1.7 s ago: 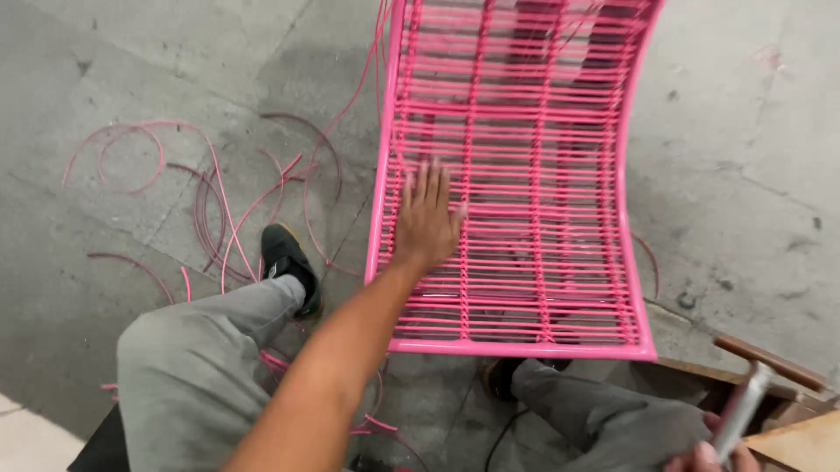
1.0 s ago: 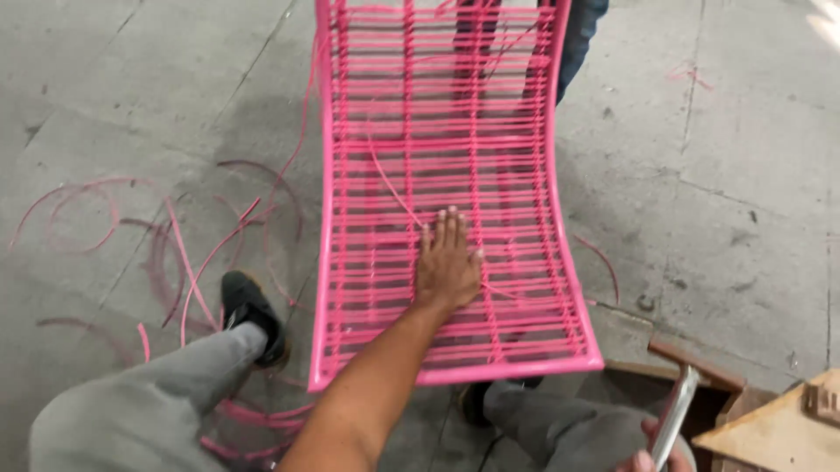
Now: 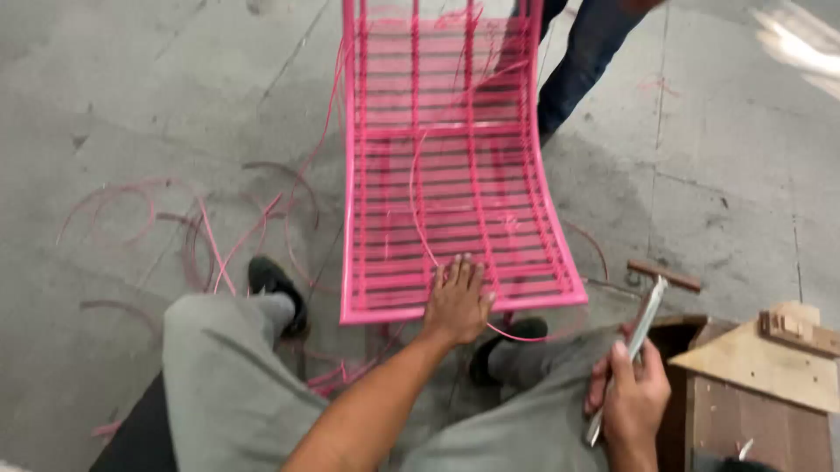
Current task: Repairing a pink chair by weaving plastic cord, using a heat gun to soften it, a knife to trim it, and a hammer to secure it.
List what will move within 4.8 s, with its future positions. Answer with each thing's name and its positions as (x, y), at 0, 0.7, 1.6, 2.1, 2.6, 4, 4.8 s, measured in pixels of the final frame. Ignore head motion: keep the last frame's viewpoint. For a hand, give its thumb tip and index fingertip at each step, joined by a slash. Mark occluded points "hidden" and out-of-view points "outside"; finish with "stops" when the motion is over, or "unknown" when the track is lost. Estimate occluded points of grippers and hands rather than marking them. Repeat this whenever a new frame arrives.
pink woven metal chair: (444, 130) (433, 121) (446, 130) (435, 149) (433, 157) (418, 157) (415, 158)
hammer with metal handle: (638, 334) (696, 404) hidden hidden hidden hidden hidden
left hand: (492, 301)/(478, 264) (419, 295)/(404, 263) (406, 330)/(414, 274) (356, 301)/(374, 266) (369, 323)/(360, 281) (364, 256)/(342, 224) (362, 260)/(340, 229)
right hand: (621, 351)/(626, 332) (678, 402)/(654, 406) unknown

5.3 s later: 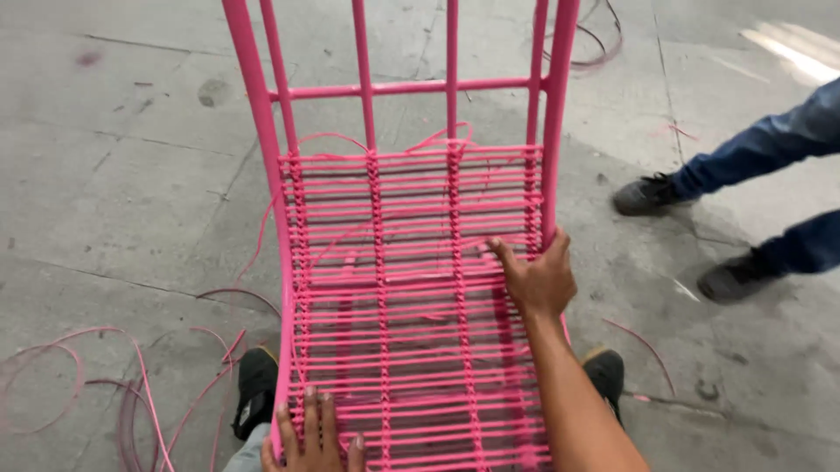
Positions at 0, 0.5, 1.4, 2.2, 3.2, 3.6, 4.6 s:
pink woven metal chair: (419, 282) (418, 278) (421, 291) (425, 290) (410, 312) (394, 376) (420, 271)
left hand: (356, 430)/(324, 393) (357, 430)/(323, 389) (362, 425)/(329, 385) (368, 437)/(333, 389) outside outside outside
right hand: (491, 240)/(555, 227) (483, 243)/(555, 200) (482, 394)/(501, 352) (465, 374)/(483, 328) outside outside outside

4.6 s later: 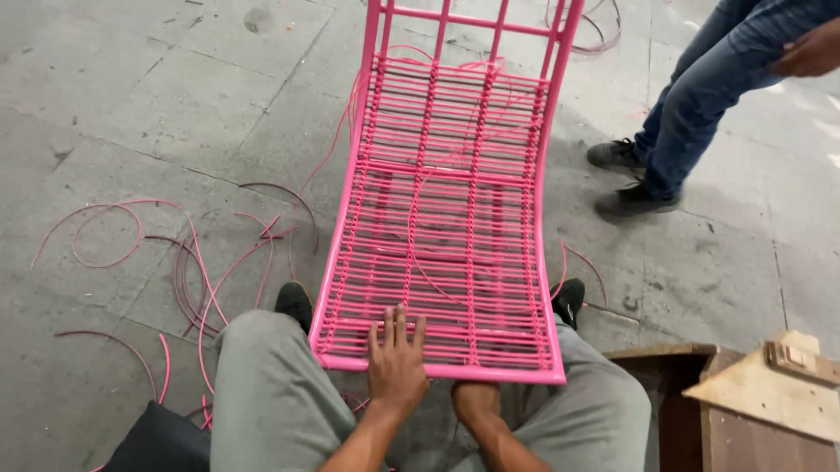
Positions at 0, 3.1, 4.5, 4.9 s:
pink woven metal chair: (446, 172) (444, 170) (450, 200) (452, 201)
left hand: (422, 361)/(420, 311) (391, 327)/(394, 290) (394, 193)/(337, 169) (389, 182)/(357, 184)

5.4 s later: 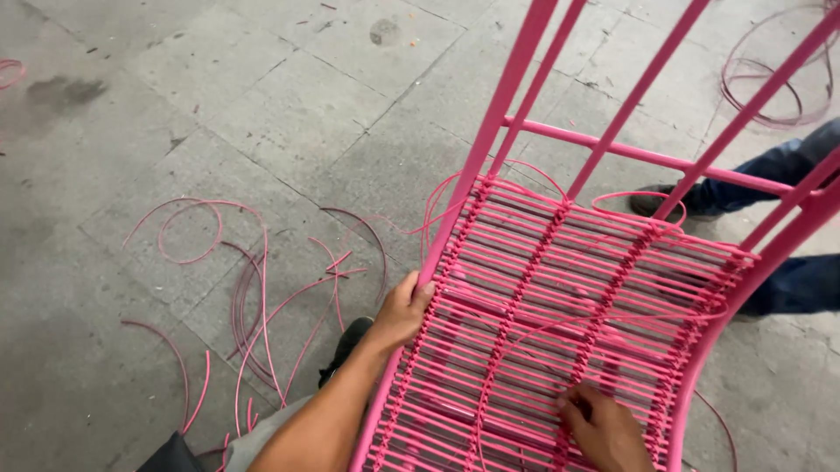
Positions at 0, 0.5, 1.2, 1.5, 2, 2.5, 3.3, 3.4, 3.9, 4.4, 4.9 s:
pink woven metal chair: (549, 328) (544, 328) (521, 325) (516, 323) (499, 314) (506, 322) (499, 311) (495, 307) stops
pink plastic weaving cord: (512, 344) (512, 344) (512, 344) (512, 344) (512, 344) (512, 344) (640, 399) (638, 406) (649, 423) (655, 431) (656, 422)
left hand: (432, 284)/(430, 282) (425, 280)/(423, 279) (410, 286)/(409, 279) (405, 283)/(409, 273) (388, 278)/(382, 280) (393, 281)/(387, 283) (395, 277)/(390, 271) (393, 276)/(386, 272) stops
right hand: (562, 403)/(567, 401) (556, 399)/(562, 403) (571, 405)/(563, 392) (607, 396)/(597, 362) (586, 393)/(582, 365) (577, 387)/(570, 358) (701, 328)/(675, 304) (691, 331)/(669, 310) (692, 336)/(688, 338) (684, 342)/(656, 332) (688, 341)/(665, 335)

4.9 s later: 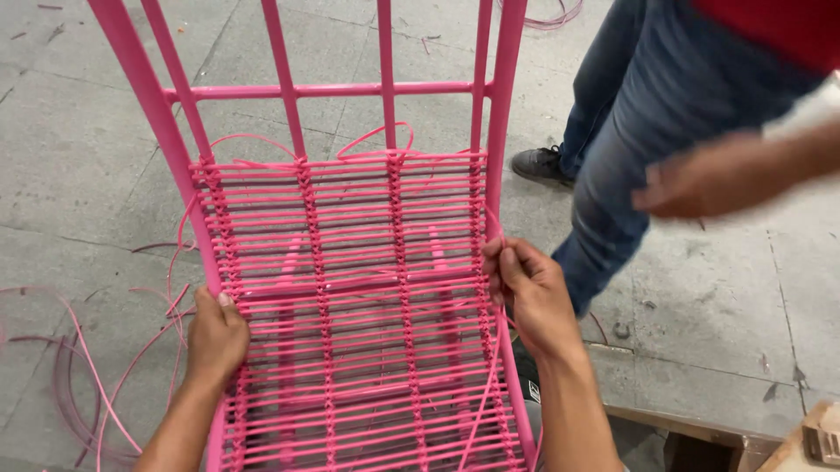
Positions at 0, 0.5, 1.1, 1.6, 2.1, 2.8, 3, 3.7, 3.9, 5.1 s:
pink woven metal chair: (362, 283) (370, 275) (370, 275) (370, 275) (370, 275) (376, 267) (390, 299) (389, 275) (385, 282) (383, 275)
pink plastic weaving cord: (500, 334) (504, 307) (513, 251) (491, 245) (440, 249) (489, 282) (476, 266) (478, 274) (473, 266) (456, 200)
left hand: (226, 294)/(217, 291) (394, 372)/(373, 316) (420, 372)/(390, 324) (486, 208)/(477, 217) (442, 239)/(434, 243) (478, 299)/(485, 295) (454, 293)/(464, 279) (469, 289)/(462, 288) (463, 284)/(458, 278) (449, 199)/(436, 214)
right hand: (504, 250)/(485, 252) (534, 243)/(519, 240) (516, 243)/(502, 264) (484, 276)/(483, 282) (519, 250)/(522, 239) (516, 201)/(507, 193) (516, 207)/(500, 201) (528, 192)/(512, 192) (519, 189)/(513, 190) (492, 208)/(488, 187)

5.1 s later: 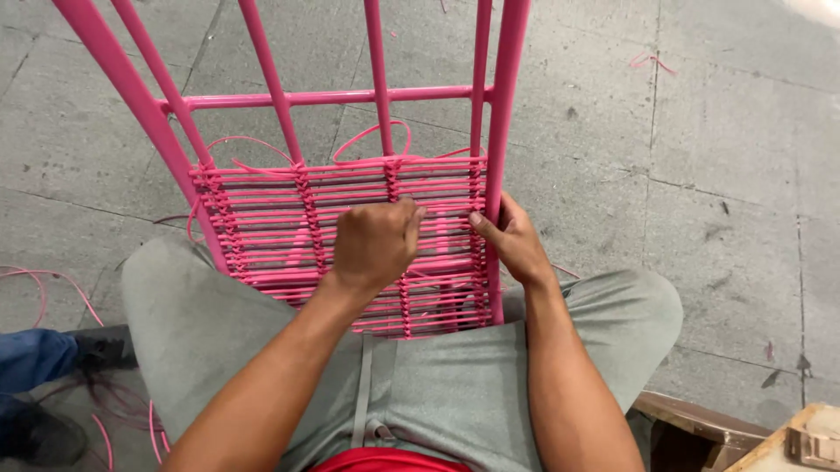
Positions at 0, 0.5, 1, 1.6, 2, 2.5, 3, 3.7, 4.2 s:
pink woven metal chair: (364, 271) (361, 268) (353, 272) (351, 285) (347, 291) stops
pink plastic weaving cord: (427, 216) (427, 201) (442, 199) (468, 263) (398, 240) (526, 239) (562, 269) (523, 268) (520, 212)
left hand: (424, 210)/(412, 221) (421, 199)/(408, 213) (432, 218)/(428, 214) (432, 209)/(425, 187) (381, 265)/(367, 237) (263, 286)/(231, 267) (485, 226)/(473, 214) (465, 215)/(459, 212) (446, 257)/(457, 238)
right hand: (472, 212)/(473, 187) (473, 209)/(471, 191) (464, 197)/(467, 187) (463, 209)/(457, 181) (470, 226)/(466, 191) (539, 242)/(540, 238) (591, 291)/(590, 297) (472, 211)/(458, 205) (551, 230)/(533, 230)

